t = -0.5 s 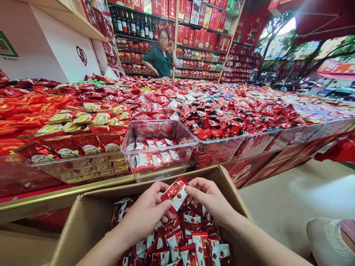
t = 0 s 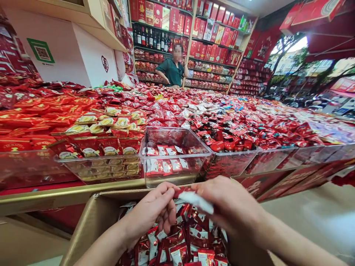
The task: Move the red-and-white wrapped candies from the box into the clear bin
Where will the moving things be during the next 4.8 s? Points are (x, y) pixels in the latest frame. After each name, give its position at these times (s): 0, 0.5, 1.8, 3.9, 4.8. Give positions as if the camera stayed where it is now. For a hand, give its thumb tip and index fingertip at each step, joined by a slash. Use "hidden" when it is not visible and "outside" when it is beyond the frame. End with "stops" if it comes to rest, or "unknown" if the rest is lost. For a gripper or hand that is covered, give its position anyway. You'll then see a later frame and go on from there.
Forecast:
red-and-white wrapped candy: (193, 199) (162, 150) hidden hidden hidden
left hand: (177, 191)/(181, 197) (182, 226)/(185, 223) (183, 252)/(189, 243) (182, 251)/(179, 254) (184, 203)/(182, 199)
right hand: (205, 210)/(194, 199) (169, 156)/(170, 156) (158, 175)/(152, 161) (196, 225)/(193, 227) (203, 248)/(192, 219)

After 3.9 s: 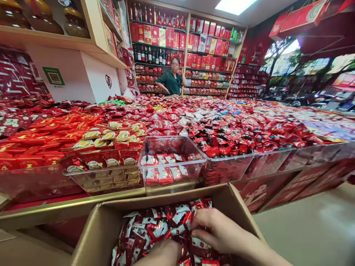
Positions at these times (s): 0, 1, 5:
left hand: (184, 260)/(182, 263) (182, 209)/(180, 205) (188, 225)/(192, 218)
right hand: (195, 231)/(193, 234) (200, 253)/(189, 224) (191, 230)/(186, 201)

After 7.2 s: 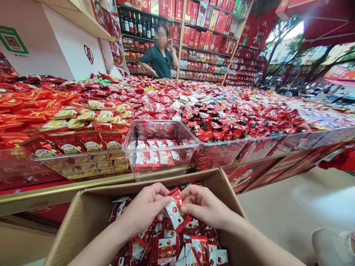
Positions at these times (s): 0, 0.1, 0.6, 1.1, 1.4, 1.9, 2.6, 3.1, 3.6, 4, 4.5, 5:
red-and-white wrapped candy: (176, 209) (175, 209) (180, 158) (166, 144) hidden hidden hidden hidden hidden hidden hidden hidden
red-and-white wrapped candy: hidden hidden hidden hidden hidden hidden (175, 206) (176, 208) (173, 211) (172, 210) (171, 201) (173, 203)
left hand: (175, 197)/(171, 199) (173, 196)/(170, 199) (170, 193)/(172, 201) (171, 213)/(173, 214) (172, 220)/(176, 218) (155, 259)/(163, 248) (173, 191)/(171, 196) (173, 194)/(174, 191) (171, 196)/(172, 195) (169, 195)/(171, 194) (165, 186)/(168, 184) (167, 185)/(173, 195)
right hand: (181, 210)/(180, 204) (181, 207)/(178, 197) (188, 167)/(185, 168) (173, 152)/(171, 150) (175, 165)/(173, 160) (162, 140)/(163, 140) (184, 198)/(183, 200) (188, 151)/(183, 149) (175, 166)/(172, 158) (170, 164)/(170, 155) (154, 134)/(159, 135) (185, 200)/(175, 194)

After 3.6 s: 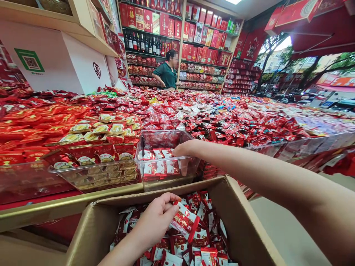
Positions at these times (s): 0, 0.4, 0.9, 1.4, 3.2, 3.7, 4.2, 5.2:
red-and-white wrapped candy: (185, 220) (184, 219) (182, 209) (185, 211) (150, 167) (151, 166) hidden hidden
left hand: (182, 205)/(182, 203) (181, 203)/(182, 203) (176, 195)/(178, 192) (179, 194)/(184, 203) unknown
right hand: (184, 174)/(179, 166) (178, 172)/(177, 163) (165, 145)/(168, 145) (196, 208)/(186, 203) (147, 177)/(150, 177) (145, 175)/(148, 174) (147, 177)/(148, 175) (147, 175)/(151, 177)

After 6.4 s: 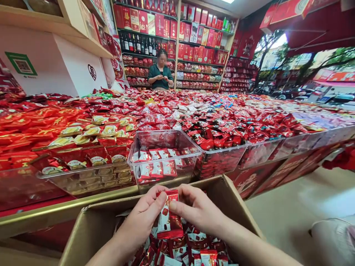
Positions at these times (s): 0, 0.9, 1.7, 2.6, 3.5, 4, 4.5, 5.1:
red-and-white wrapped candy: hidden hidden (177, 214) (137, 160) (139, 171) hidden hidden hidden
left hand: (169, 193)/(170, 193) (159, 217)/(158, 214) (176, 201)/(173, 218) (176, 219)/(177, 239) (178, 239)/(181, 240) (178, 244)/(180, 242) (175, 251)/(179, 244) (176, 255)/(177, 243)
right hand: (171, 204)/(177, 202) (198, 210)/(198, 210) (181, 218)/(177, 207) (145, 173)/(148, 167) (144, 186)/(145, 181) (141, 185)/(145, 184) (137, 179)/(147, 183) (152, 167)/(153, 167)

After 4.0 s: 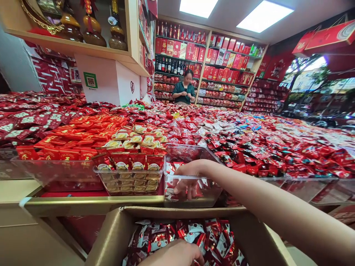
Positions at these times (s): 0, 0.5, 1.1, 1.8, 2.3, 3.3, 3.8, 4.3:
red-and-white wrapped candy: hidden hidden hidden hidden hidden outside (224, 265) (221, 245)
left hand: outside outside outside outside outside outside (217, 252)/(211, 242) (220, 238)/(220, 249)
right hand: (175, 195)/(173, 194) (172, 187)/(176, 194) (181, 179)/(181, 178) (193, 192)/(195, 185) (178, 177)/(175, 174) (242, 243)/(232, 241) (229, 246)/(221, 247) (233, 242)/(228, 247)

